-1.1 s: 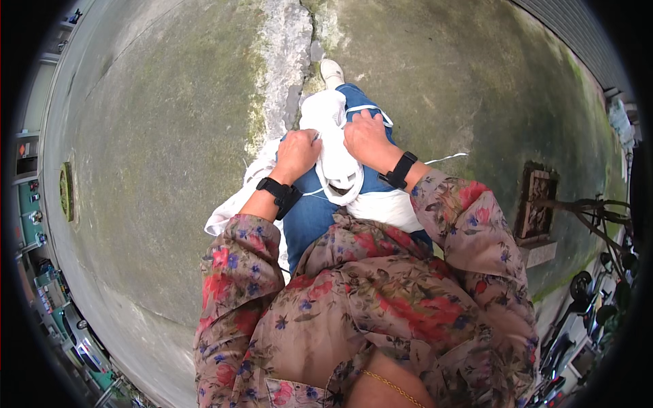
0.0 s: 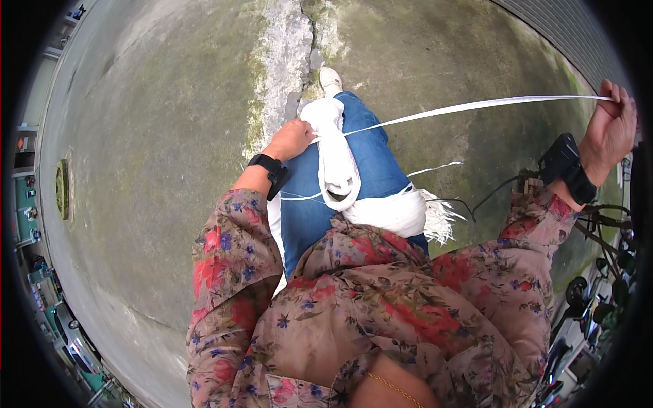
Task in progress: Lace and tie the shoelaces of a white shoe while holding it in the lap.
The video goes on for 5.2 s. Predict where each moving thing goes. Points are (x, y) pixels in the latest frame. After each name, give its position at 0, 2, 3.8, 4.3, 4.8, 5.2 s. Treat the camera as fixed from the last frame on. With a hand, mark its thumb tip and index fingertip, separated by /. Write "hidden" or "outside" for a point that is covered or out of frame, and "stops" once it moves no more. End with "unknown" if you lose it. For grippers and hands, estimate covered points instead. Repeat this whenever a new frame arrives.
white shoelace: (439, 112) (334, 68) (373, 85) (382, 95) (384, 89) (367, 149)
left hand: (311, 135)/(311, 132) (305, 41)/(316, 44) (337, 136)/(341, 124) (336, 131)/(346, 123) (332, 109)/(331, 109) (309, 136)/(306, 141)

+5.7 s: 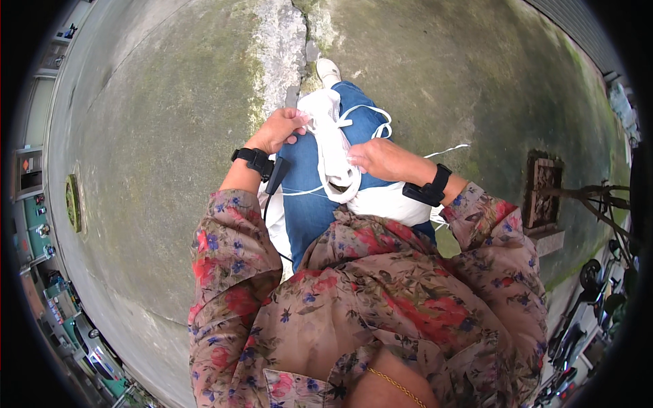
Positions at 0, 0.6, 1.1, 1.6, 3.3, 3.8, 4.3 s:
white shoelace: (365, 109) (370, 111) (363, 108) (290, 67) hidden (347, 56) (364, 106)
left hand: (310, 122)/(309, 126) (315, 122)/(318, 117) (329, 118)/(324, 111) (323, 119)/(316, 108) (333, 116)/(333, 111) (342, 115)/(345, 110) (124, 140)/(128, 138)
right hand: (352, 161)/(358, 163) (367, 213)/(372, 214) (355, 208)/(361, 197) (273, 24)/(260, 14) unknown

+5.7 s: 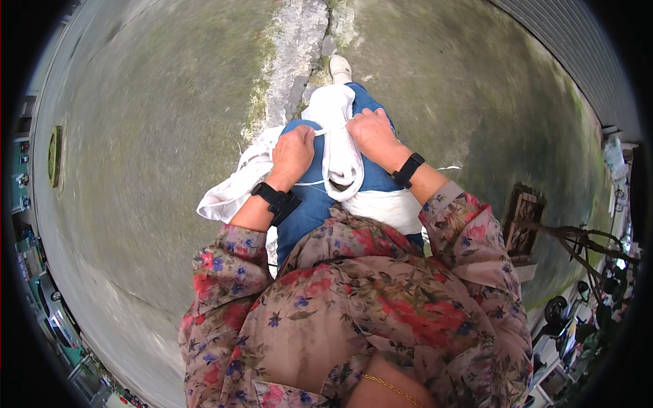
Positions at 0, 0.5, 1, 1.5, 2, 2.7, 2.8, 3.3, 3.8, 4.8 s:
white shoelace: (335, 129) (352, 123) (363, 118) (366, 116) (364, 120) (369, 103) (347, 103) (419, 117) (323, 127) (381, 82)
left hand: (312, 134)/(310, 133) (320, 136)/(318, 137) (325, 134)/(324, 137) (332, 142)/(324, 138) (326, 127)/(324, 125) (347, 97)/(341, 85) (350, 101)/(343, 90) (315, 107)/(317, 100) (310, 128)/(308, 124) (268, 50)/(279, 63)
right hand: (356, 132)/(356, 131) (355, 141)/(368, 138) (365, 136)/(367, 127) (359, 136)/(361, 128) (355, 138)/(365, 137) (351, 128)/(350, 125) (367, 111)/(367, 108) (579, 62)/(571, 57) (333, 137)/(335, 138) unknown

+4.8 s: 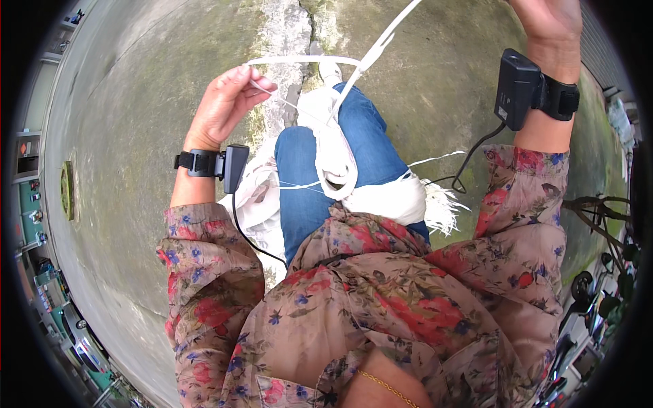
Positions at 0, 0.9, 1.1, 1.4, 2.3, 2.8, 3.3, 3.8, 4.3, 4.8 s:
white shoelace: (349, 82) (323, 134) (324, 134) (322, 133) (357, 122) (353, 125) (327, 132) (360, 121) stops
left hand: (246, 69)/(258, 80) (318, 149)/(319, 141) (317, 146)/(312, 144) (308, 147)/(308, 148) (321, 137)/(314, 140) (318, 146)/(319, 143) (315, 122)/(314, 117) (322, 143)/(319, 143) (330, 141)/(325, 141) (334, 141)/(331, 145)

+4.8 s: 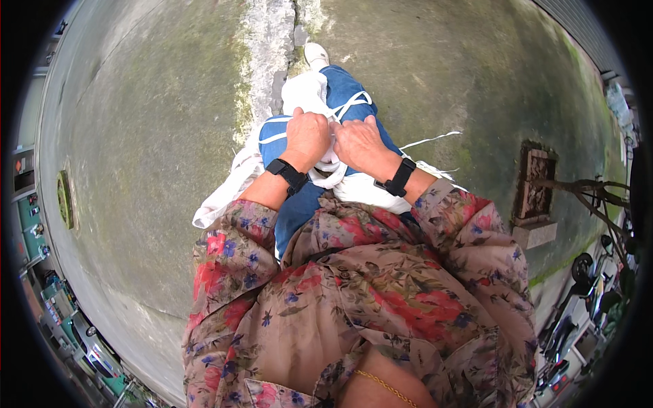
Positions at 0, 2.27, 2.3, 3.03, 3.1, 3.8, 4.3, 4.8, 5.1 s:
white shoelace: (345, 105) (344, 101) (345, 101) (341, 102) (341, 102) (255, 132) (257, 140) (284, 135) (263, 142)
left hand: (318, 130)/(316, 134) (316, 156)/(322, 142) (317, 156)/(322, 142) (303, 130)/(310, 112) (299, 132)/(307, 115) (144, 147)/(152, 139) (129, 139)/(133, 130) (269, 114)/(274, 122) (168, 122)/(187, 120)
right hand: (339, 141)/(339, 135) (330, 127)/(335, 128) (329, 127)/(333, 128) (326, 126)/(324, 117) (327, 125)/(323, 117) (337, 121)/(335, 120) (328, 103)/(323, 100) (327, 116)/(329, 115) (325, 100)/(327, 101)

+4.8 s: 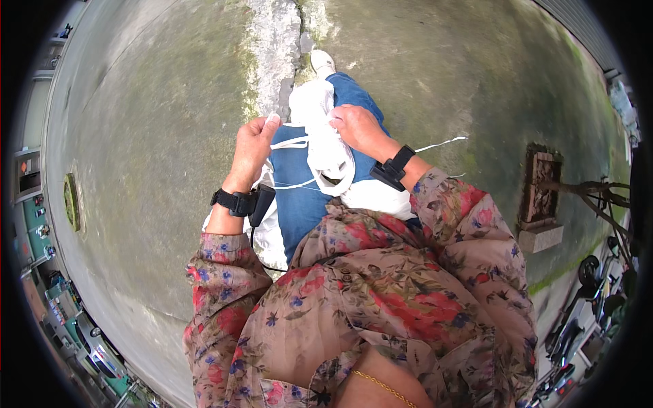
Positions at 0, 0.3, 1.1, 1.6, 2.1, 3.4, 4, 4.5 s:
white shoelace: (291, 142) (271, 149) (290, 139) (337, 137) (386, 131) (306, 138) stops
left hand: (276, 121)/(281, 129) (179, 129)/(197, 127) (240, 119)/(246, 122) (269, 119)/(265, 121) (311, 132)/(304, 134) (299, 148)/(297, 149) (302, 146)/(303, 148) (315, 152)/(308, 149)
right hand: (333, 123)/(335, 122) (331, 108)/(332, 108) (343, 136)/(348, 136) (376, 142)/(375, 153) (564, 147)/(560, 159) (354, 133)/(357, 133) (348, 136)/(353, 135) (351, 142)/(358, 138)

